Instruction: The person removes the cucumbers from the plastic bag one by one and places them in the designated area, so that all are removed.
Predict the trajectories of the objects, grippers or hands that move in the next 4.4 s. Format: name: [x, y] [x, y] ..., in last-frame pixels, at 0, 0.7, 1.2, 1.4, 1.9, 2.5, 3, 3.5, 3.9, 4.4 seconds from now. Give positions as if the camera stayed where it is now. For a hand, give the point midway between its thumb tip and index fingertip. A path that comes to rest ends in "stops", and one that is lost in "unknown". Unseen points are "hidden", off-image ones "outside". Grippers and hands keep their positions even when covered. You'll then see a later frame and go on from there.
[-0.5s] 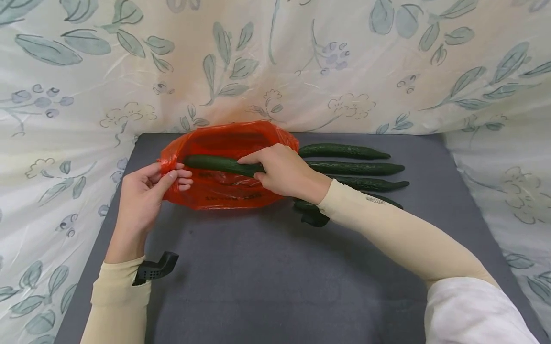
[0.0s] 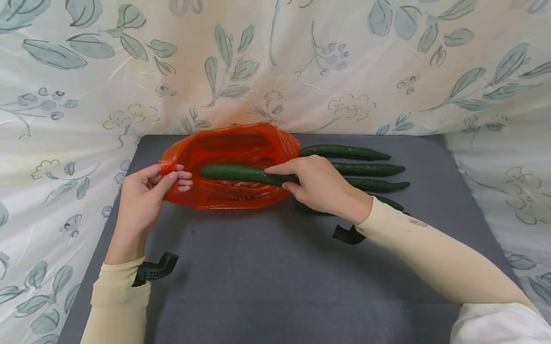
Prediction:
dark green cucumber: [260, 175] [292, 183] [313, 185] [320, 185] [330, 192] [341, 210] [340, 219] stops
right hand: [276, 179] [316, 185] [339, 190] [348, 191] [359, 197] [368, 217] [364, 224] stops

